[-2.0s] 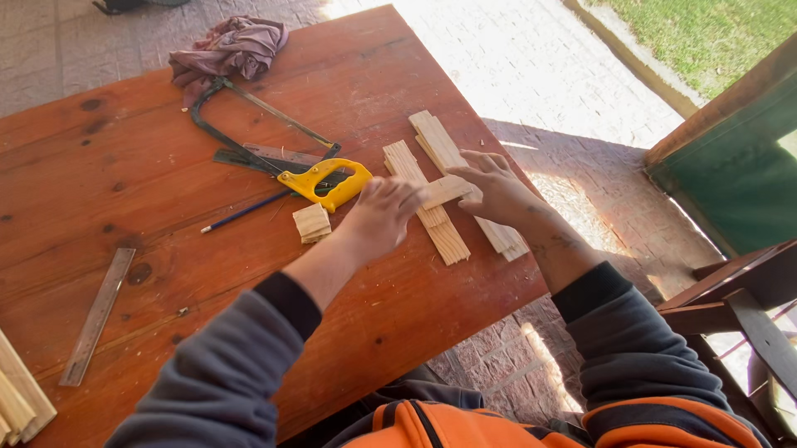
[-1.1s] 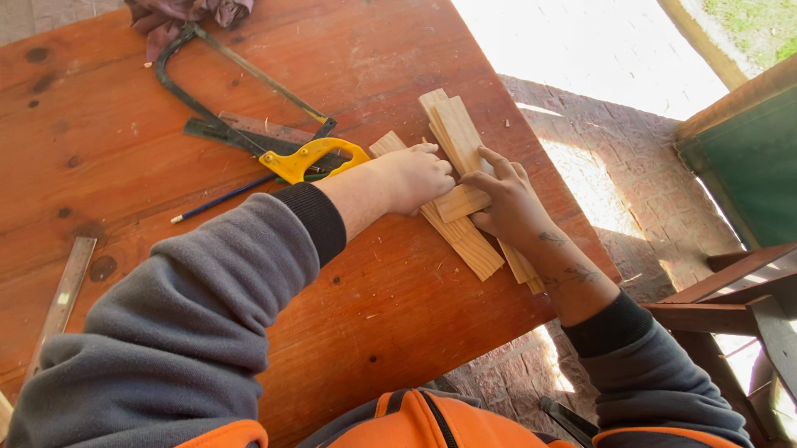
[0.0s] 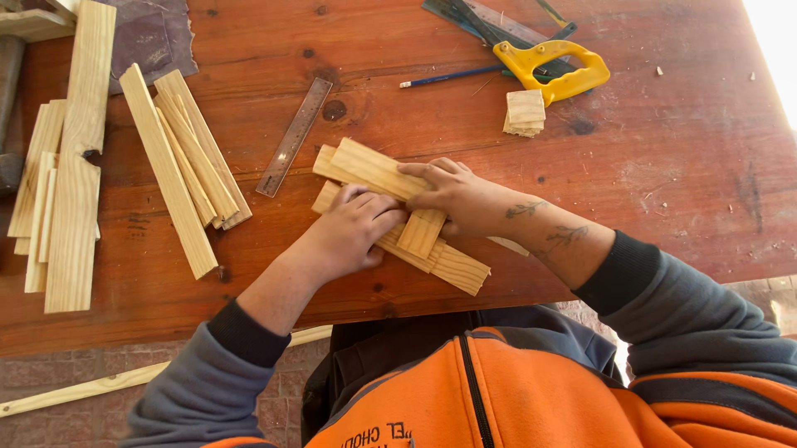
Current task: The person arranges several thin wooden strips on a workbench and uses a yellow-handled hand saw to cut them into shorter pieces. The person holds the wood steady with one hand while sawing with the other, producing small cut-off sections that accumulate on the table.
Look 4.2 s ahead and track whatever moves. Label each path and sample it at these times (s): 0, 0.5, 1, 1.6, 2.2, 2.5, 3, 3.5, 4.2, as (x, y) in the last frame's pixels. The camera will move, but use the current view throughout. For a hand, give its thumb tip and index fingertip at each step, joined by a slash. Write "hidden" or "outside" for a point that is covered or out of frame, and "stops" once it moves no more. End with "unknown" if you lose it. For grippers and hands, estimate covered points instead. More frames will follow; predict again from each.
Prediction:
yellow-handled hacksaw: (526, 45) (526, 45) (526, 45) (526, 45) (526, 45) (526, 45) (526, 45) (526, 45) (494, 25)
short wooden piece: (422, 230) (422, 204) (423, 195) (419, 193) (416, 186) (420, 178) stops
shorter stack of wooden strips: (401, 239) (400, 208) (399, 200) (390, 200) (392, 194) (396, 186) stops
longer stack of wooden strips: (417, 193) (432, 175) (435, 179) (437, 182) (440, 180) (447, 170) (445, 169) (444, 166) (443, 162)
left hand: (378, 251)/(398, 214) (373, 209)/(401, 181) (384, 183)/(402, 181) (375, 189)/(393, 168) (423, 206)/(403, 163) (428, 200)/(412, 156) (427, 206)/(405, 156) (426, 219)/(403, 162) (405, 194)/(397, 158)
right hand: (442, 229)/(407, 211) (448, 210)/(403, 176) (441, 214)/(412, 176) (429, 219)/(406, 170) (431, 209)/(413, 166) (440, 196)/(420, 154) (434, 196)/(422, 149) (432, 196)/(421, 158) (564, 98)/(543, 75)

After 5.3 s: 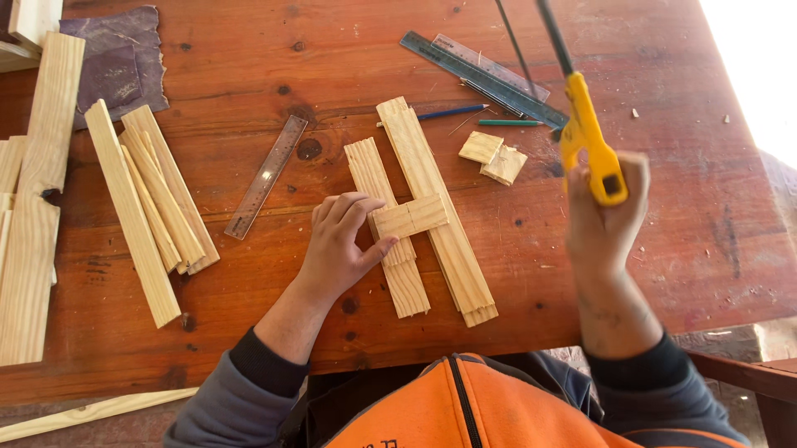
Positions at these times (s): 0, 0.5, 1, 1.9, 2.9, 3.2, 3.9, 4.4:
yellow-handled hacksaw: (573, 93) (445, 229) (433, 225) (413, 214) (406, 223) (399, 207) (385, 181) (411, 237)
short wooden piece: (410, 218) (410, 224) (416, 228) (396, 220) stops
left hand: (395, 238)/(383, 205) (399, 247)/(394, 219) (414, 248)/(408, 221) (393, 247)/(386, 222) (389, 236)/(390, 212) stops
right hand: (570, 169)/(590, 181) (478, 317)/(493, 323) (467, 306)/(481, 311) (451, 320)/(464, 319) (447, 319)/(463, 322) (443, 303)/(458, 303) (428, 281)/(440, 271) (463, 333)/(474, 332)

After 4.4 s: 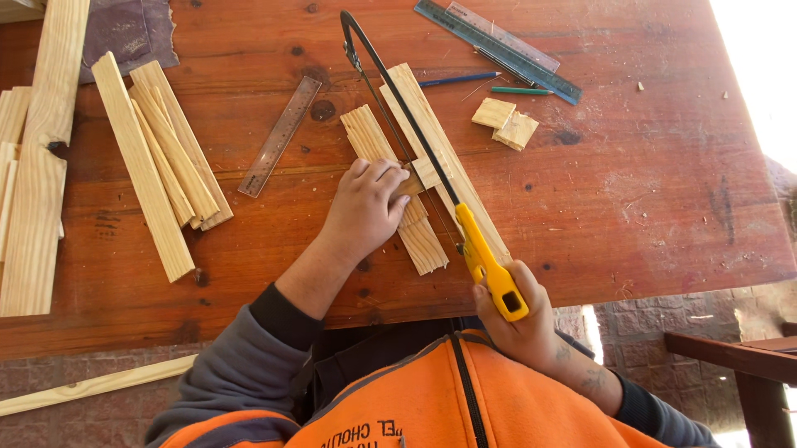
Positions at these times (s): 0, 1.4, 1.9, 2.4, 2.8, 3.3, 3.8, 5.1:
yellow-handled hacksaw: (436, 180) (430, 148) (430, 155) (429, 145) (425, 143) (426, 144) (429, 145) (421, 144)
right hand: (477, 285)/(488, 284) (464, 249)/(475, 253) (465, 254)/(474, 257) (463, 244)/(474, 245) stops

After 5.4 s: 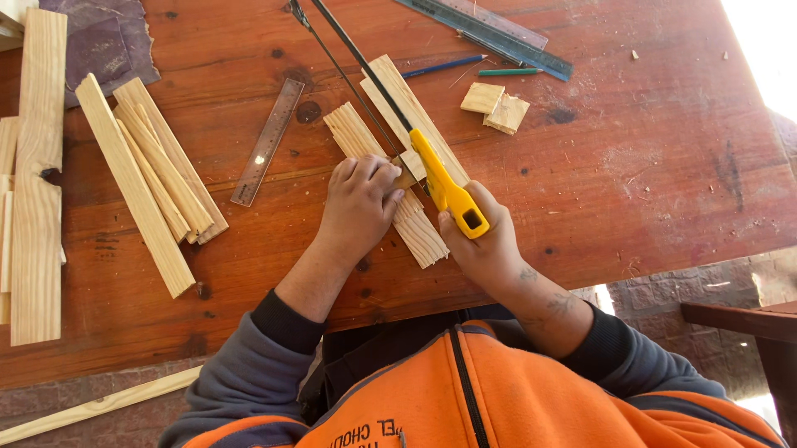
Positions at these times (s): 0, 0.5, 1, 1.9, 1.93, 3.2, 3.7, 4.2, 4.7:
yellow-handled hacksaw: (391, 112) (389, 104) (416, 158) (413, 137) (414, 139) (418, 144) (425, 162) (424, 159) (418, 140)
right hand: (446, 219)/(452, 216) (442, 205)/(450, 205) (489, 262)/(503, 222) (465, 237)/(477, 209) (467, 237)/(480, 209) (456, 244)/(461, 261) (460, 262)/(465, 277) (460, 257)/(464, 274) (459, 241)/(463, 257)

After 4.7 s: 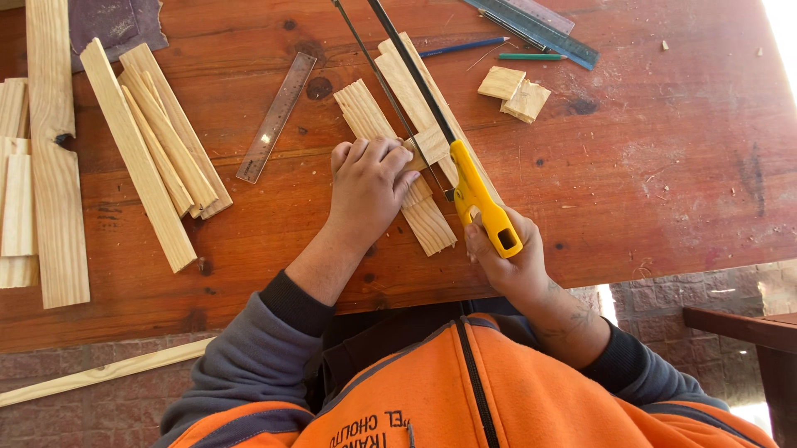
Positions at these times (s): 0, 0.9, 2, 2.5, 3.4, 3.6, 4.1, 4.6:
yellow-handled hacksaw: (435, 123) (429, 114) (406, 86) (423, 93) (436, 131) (435, 116) (448, 139) (439, 106)
right hand: (470, 231)/(472, 247) (467, 222)/(470, 236) (451, 191)/(455, 205) (466, 200)/(472, 214) (480, 230)/(490, 246) (476, 215)/(482, 235) (489, 236)/(496, 254) (468, 206)/(475, 222)

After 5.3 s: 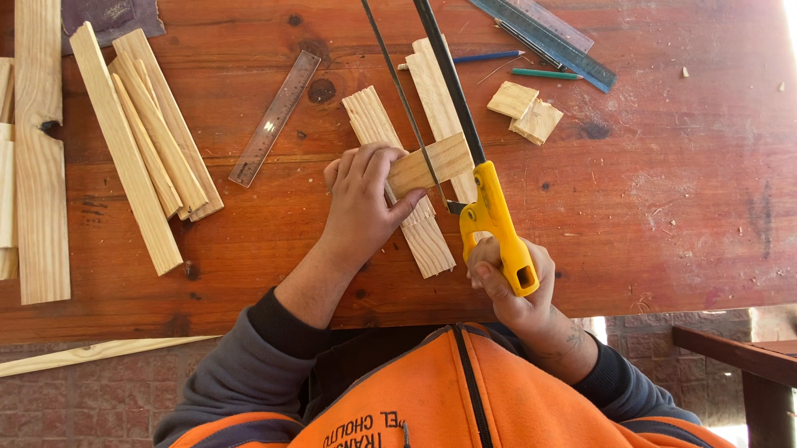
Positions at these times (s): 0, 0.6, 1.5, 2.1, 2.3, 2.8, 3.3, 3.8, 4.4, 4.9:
yellow-handled hacksaw: (461, 149) (373, 199) (343, 182) (336, 183) (339, 186) (338, 193) (344, 201) (328, 179) (290, 136) (297, 147)
short wooden piece: (430, 165) (362, 193) (324, 175) (328, 173) (327, 171) (327, 172) (327, 173) (334, 175) stops
left hand: (421, 198)/(403, 157) (360, 218)/(344, 199) (315, 192)/(308, 187) (322, 187)/(316, 184) (322, 186)/(314, 185) (322, 185)/(313, 185) (319, 181)/(310, 184) (329, 186)/(320, 187) stops
right hand: (478, 269)/(480, 274) (421, 301)/(431, 309) (393, 291)/(404, 301) (390, 289)/(399, 297) (393, 293)/(402, 299) (393, 295)/(405, 306) (407, 307)/(418, 318) (386, 281)/(398, 297) (343, 230)/(354, 243) (343, 247)/(355, 257)

